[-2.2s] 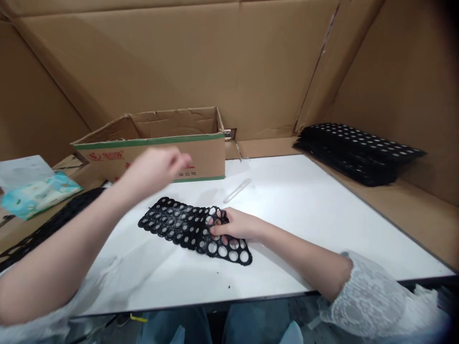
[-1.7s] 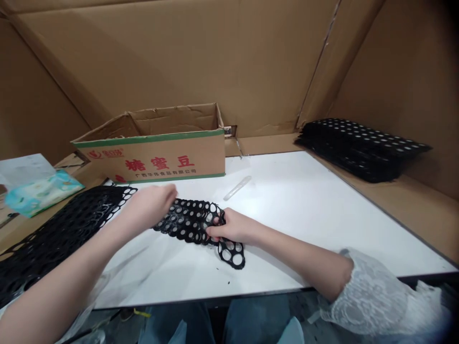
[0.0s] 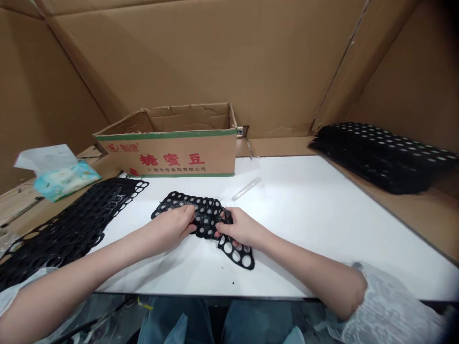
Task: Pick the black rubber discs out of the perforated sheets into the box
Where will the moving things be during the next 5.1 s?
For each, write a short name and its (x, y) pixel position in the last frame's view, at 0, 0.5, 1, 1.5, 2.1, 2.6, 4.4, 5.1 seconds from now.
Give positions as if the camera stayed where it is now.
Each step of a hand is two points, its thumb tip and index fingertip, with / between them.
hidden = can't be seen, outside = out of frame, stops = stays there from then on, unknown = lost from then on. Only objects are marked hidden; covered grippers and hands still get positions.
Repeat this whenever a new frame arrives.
black perforated rubber sheet: (206, 219) (202, 222) (213, 227) (215, 230) (207, 224) (209, 227) (207, 219) (214, 229)
left hand: (197, 226)/(192, 227) (191, 137)/(184, 139) (212, 211)/(215, 211) (214, 212)/(218, 208) (173, 177)/(175, 175) (210, 216)/(211, 225) (163, 114)/(163, 119) (218, 213)/(214, 210)
right hand: (218, 226)/(218, 224) (218, 215)/(216, 217) (220, 219)/(212, 214) (219, 212)/(214, 211) (224, 212)/(220, 215) (212, 215)/(216, 225) (228, 219)/(220, 200) (219, 218)/(216, 214)

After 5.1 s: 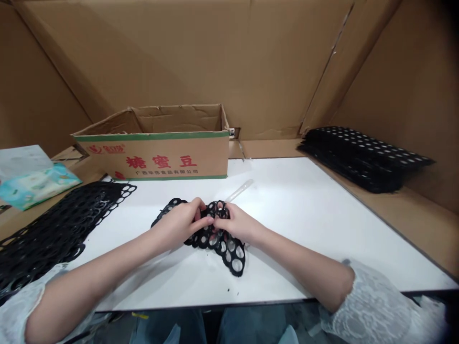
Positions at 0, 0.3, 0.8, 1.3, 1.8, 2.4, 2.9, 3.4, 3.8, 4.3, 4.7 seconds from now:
black perforated rubber sheet: (208, 234) (209, 237) (211, 237) (209, 228) (212, 229) (206, 222) (219, 227) (235, 232) (233, 241) (226, 236) (228, 238)
left hand: (212, 217)/(207, 214) (204, 219)/(209, 218) (211, 220)/(213, 217) (182, 189)/(186, 191) (208, 219)/(211, 225) (182, 195)/(186, 201) (161, 105)/(156, 118) (200, 215)/(203, 208) (210, 216)/(207, 208) (182, 189)/(188, 196) (207, 214)/(213, 221)
right hand: (213, 223)/(210, 218) (214, 222)/(213, 219) (215, 227)/(215, 219) (220, 218)/(217, 210) (221, 214)/(219, 210) (215, 223)/(218, 212) (224, 201)/(230, 203) (225, 221)/(229, 207) (217, 221)/(222, 226) (212, 224)/(216, 229) (209, 218)/(215, 224)

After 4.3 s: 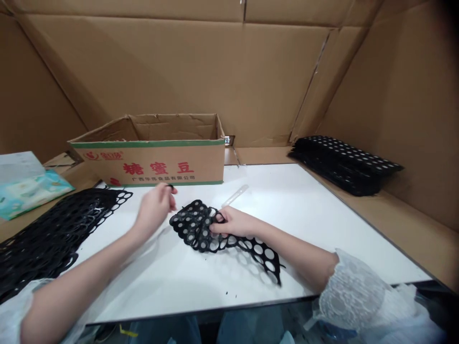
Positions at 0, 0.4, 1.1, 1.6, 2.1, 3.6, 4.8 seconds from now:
black perforated rubber sheet: (224, 240) (226, 241) (228, 248) (230, 245) (229, 249) stops
left hand: (180, 194)/(186, 202) (205, 219)/(211, 226) (207, 223)/(213, 224) (192, 209)/(200, 210) (193, 208)/(200, 214) (207, 207)/(211, 210) unknown
right hand: (210, 229)/(214, 233) (207, 222)/(213, 229) (204, 221)/(206, 226) (206, 221)/(212, 228) (204, 221)/(210, 231) (204, 216)/(205, 222) (205, 222)/(206, 229)

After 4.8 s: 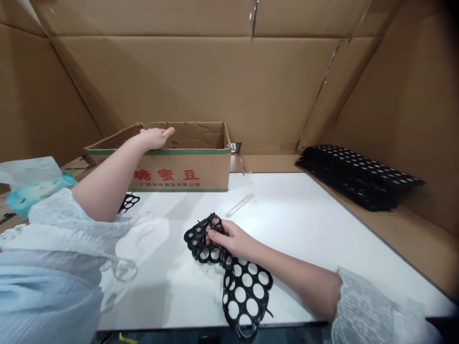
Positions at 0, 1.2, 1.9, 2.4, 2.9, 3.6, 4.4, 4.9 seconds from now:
black perforated rubber sheet: (231, 265) (231, 257) (229, 248) (230, 264) (231, 260) (233, 268) (234, 262) (234, 262)
right hand: (209, 232)/(210, 239) (216, 223)/(217, 217) (217, 222)/(215, 208) (212, 229)/(213, 231) (216, 226)/(217, 221) (215, 223)/(220, 222) (210, 229)/(213, 232) (214, 225)/(213, 227)

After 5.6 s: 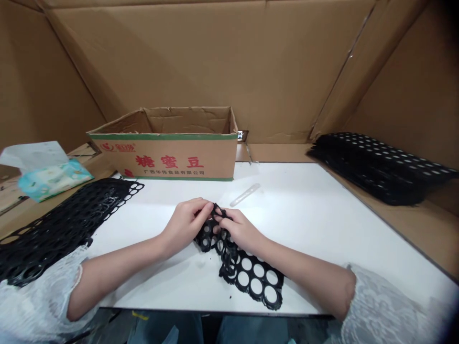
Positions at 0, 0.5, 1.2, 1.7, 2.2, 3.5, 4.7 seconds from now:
left hand: (212, 205)/(213, 220) (176, 171)/(180, 176) (217, 214)/(217, 211) (214, 204)/(211, 214) unknown
right hand: (218, 220)/(211, 222) (221, 212)/(218, 213) (215, 215)/(220, 210) (217, 209)/(222, 212) (218, 213)/(216, 209) (222, 205)/(220, 203) (215, 211)/(216, 216)

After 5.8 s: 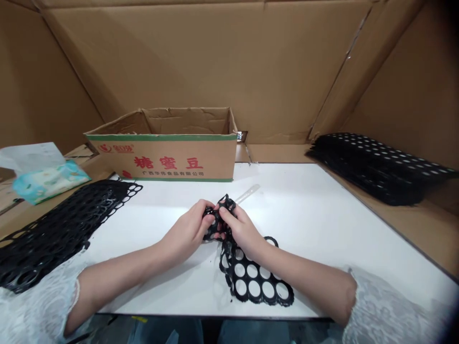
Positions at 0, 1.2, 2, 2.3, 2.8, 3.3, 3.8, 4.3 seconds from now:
black perforated rubber sheet: (238, 261) (237, 258) (240, 255) (235, 261) (236, 262) (236, 261) (238, 262) (239, 251)
left hand: (211, 212)/(215, 211) (199, 207)/(205, 203) (167, 174)/(173, 173) (207, 214)/(213, 210) (213, 207)/(213, 219) (209, 213)/(213, 217) (201, 197)/(204, 206) (181, 102)/(170, 106)
right hand: (219, 206)/(216, 210) (217, 210)/(214, 217) (222, 203)/(219, 211) (211, 220)/(210, 218) (214, 214)/(213, 221) (212, 220)/(213, 227) (213, 215)/(215, 224) (222, 206)/(222, 208)

